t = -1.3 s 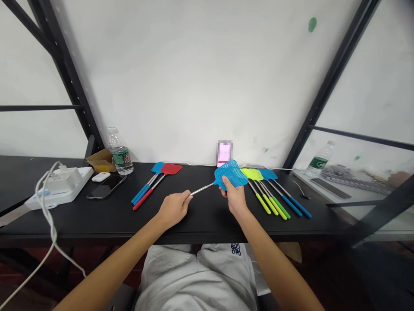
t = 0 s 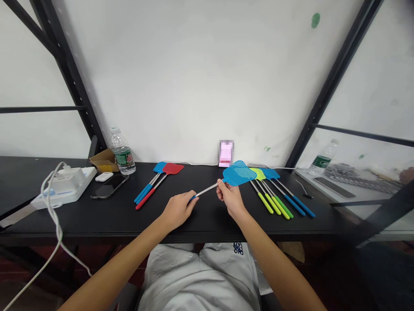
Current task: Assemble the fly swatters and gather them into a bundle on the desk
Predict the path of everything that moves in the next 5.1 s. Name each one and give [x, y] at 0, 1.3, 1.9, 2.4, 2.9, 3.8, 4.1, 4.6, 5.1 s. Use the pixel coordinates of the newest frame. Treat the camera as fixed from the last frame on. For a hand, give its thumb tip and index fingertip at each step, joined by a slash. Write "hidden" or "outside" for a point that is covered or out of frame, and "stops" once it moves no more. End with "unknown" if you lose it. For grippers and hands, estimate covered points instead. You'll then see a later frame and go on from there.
blue fly swatter: [223, 181] [268, 179] [265, 179] [260, 180] [267, 189] stops
red fly swatter head: [173, 168] [173, 168] [173, 168] [173, 168] [173, 168] [222, 168] [237, 173] [243, 172] [257, 172]
telescopic metal rod: [160, 181] [160, 181] [160, 181] [160, 181] [160, 181] [198, 186] [208, 194] [212, 191] [220, 181]
red handle grip: [145, 199] [145, 199] [145, 199] [145, 199] [160, 198] [183, 198] [191, 206] [192, 204] [185, 199]
right hand: [218, 179]/[220, 187] [264, 183]/[265, 188] [270, 189]/[267, 185] [265, 179]/[265, 182] [249, 178]/[250, 183] [217, 188]/[219, 197] [220, 178]/[216, 190] [227, 174]/[228, 184] [240, 170]/[240, 178]

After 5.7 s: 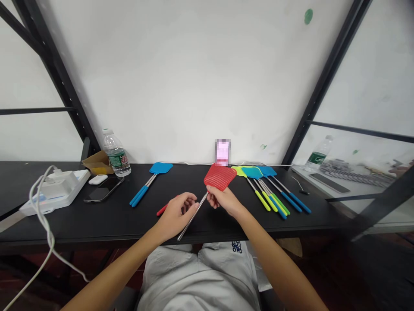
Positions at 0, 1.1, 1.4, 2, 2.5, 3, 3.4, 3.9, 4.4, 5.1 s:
red fly swatter head: [220, 176] [240, 170] [232, 176] [218, 181] [218, 180] [223, 178] [221, 178] [212, 179] [211, 181] [209, 180]
telescopic metal rod: [193, 217] [177, 227] [179, 226] [179, 225] [180, 223] [183, 220] [180, 223] stops
left hand: [197, 203]/[197, 203] [196, 204]/[192, 213] [195, 202]/[194, 211] [197, 200]/[195, 210] [197, 201]/[196, 209] [196, 198]/[197, 199] [200, 203]/[197, 211] stops
right hand: [207, 186]/[209, 199] [226, 176]/[228, 185] [225, 185]/[226, 192] [223, 190]/[228, 196] [224, 187]/[225, 192] [227, 185]/[227, 188] [216, 185]/[213, 188] [206, 187]/[204, 193] [206, 189]/[207, 197] [202, 192]/[202, 201]

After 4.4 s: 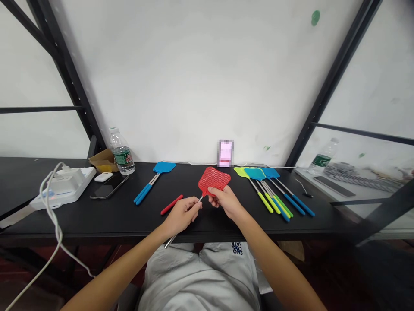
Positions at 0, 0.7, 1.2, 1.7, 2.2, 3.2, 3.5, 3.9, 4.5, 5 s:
red fly swatter head: [214, 181] [212, 180] [218, 180] [244, 171] [248, 171] [240, 171] [239, 171] [250, 170] [238, 170] [238, 169]
telescopic metal rod: [184, 222] [183, 221] [188, 219] [210, 191] [212, 187] [209, 192] stops
red handle grip: [171, 205] [171, 205] [171, 205] [176, 201] [185, 200] [190, 206] [189, 206] [186, 205] [189, 207] [189, 206]
left hand: [203, 203]/[201, 211] [202, 201]/[201, 209] [203, 203]/[203, 209] [181, 200]/[175, 204] [187, 199]/[187, 203] [197, 207]/[193, 217] [196, 207]/[188, 216] [193, 206]/[185, 214] [195, 207]/[187, 215] [196, 207]/[188, 216]
right hand: [209, 189]/[210, 196] [205, 191]/[205, 200] [204, 190]/[208, 199] [228, 175]/[232, 182] [231, 174]/[234, 181] [224, 176]/[227, 184] [223, 176]/[227, 183] [236, 171]/[239, 180] [227, 173]/[226, 182] [226, 172]/[224, 181]

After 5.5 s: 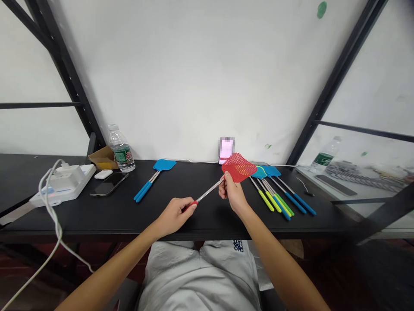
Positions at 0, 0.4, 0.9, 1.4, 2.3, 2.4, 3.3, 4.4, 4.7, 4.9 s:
red fly swatter head: [239, 168] [238, 166] [241, 170] [242, 170] [249, 165] [250, 165] [253, 166] [255, 165] [253, 173] [251, 179]
telescopic metal rod: [209, 191] [208, 190] [209, 192] [210, 192] [212, 190] [212, 190] [214, 190] [212, 180] [209, 184] [210, 187]
red handle grip: [190, 206] [190, 205] [191, 205] [190, 205] [191, 205] [190, 205] [189, 205] [181, 194] [175, 195] [176, 196]
left hand: [196, 205]/[188, 214] [196, 205]/[189, 214] [197, 205]/[189, 214] [197, 206]/[189, 215] [197, 205]/[190, 216] [197, 205]/[190, 216] [195, 206]/[186, 215] [184, 196]/[186, 196] [179, 195]/[180, 196] [180, 196]/[180, 197]
right hand: [225, 171]/[223, 181] [220, 174]/[224, 187] [219, 177]/[228, 188] [220, 177]/[230, 187] [227, 173]/[237, 184] [228, 172]/[238, 184] [232, 171]/[242, 181] [254, 164]/[252, 170] [261, 168]/[262, 169] [257, 168]/[255, 174]

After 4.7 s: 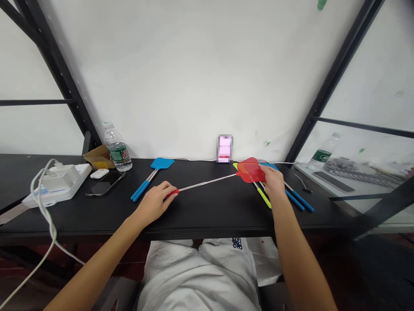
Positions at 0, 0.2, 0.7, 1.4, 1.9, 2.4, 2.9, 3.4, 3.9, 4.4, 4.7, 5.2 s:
red fly swatter head: [251, 170] [250, 177] [245, 178] [235, 178] [220, 181] [231, 165] [243, 166] [234, 170] [234, 155] [260, 157] [256, 165] [258, 166]
telescopic metal rod: [207, 182] [208, 186] [205, 187] [202, 188] [194, 190] [203, 187] [206, 190] [205, 190] [222, 176] [266, 175] [266, 179] [266, 179]
red handle grip: [173, 194] [174, 194] [175, 196] [176, 195] [177, 196] [186, 200] [188, 202] [189, 201] [210, 200] [274, 195] [280, 204] [279, 203]
left hand: [177, 194]/[178, 195] [177, 195]/[177, 196] [176, 197]/[175, 201] [177, 197]/[177, 201] [179, 197]/[180, 201] [193, 199]/[192, 205] [195, 202]/[190, 211] [194, 203]/[193, 209] [191, 200]/[193, 200] [192, 202]/[193, 202] stops
right hand: [260, 165]/[260, 166] [255, 165]/[254, 172] [247, 167]/[246, 173] [240, 167]/[239, 174] [226, 171]/[225, 178] [207, 184]/[207, 194] [216, 175]/[221, 190] [204, 186]/[206, 195] [222, 173]/[221, 181] [263, 170]/[267, 180] [264, 180]/[268, 186] [265, 181]/[268, 181]

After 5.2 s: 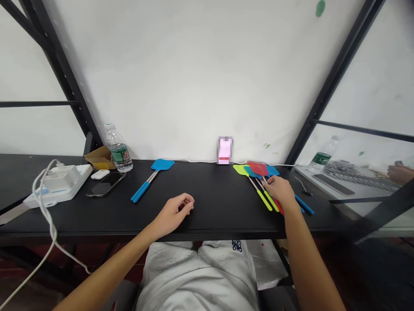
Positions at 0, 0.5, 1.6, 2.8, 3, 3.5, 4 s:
blue fly swatter: [153, 177] [153, 177] [153, 177] [158, 174] [161, 166] [212, 182] [220, 182]
left hand: [193, 203]/[194, 206] [193, 204]/[194, 206] [152, 189]/[142, 188] [142, 191]/[141, 189] [146, 183]/[144, 183] [190, 201]/[186, 205] [192, 205]/[187, 210]
right hand: [265, 184]/[268, 184] [267, 185]/[270, 184] [221, 194]/[227, 195] [221, 191]/[227, 194] [221, 191]/[227, 194] [215, 179]/[216, 190] [223, 171]/[220, 181]

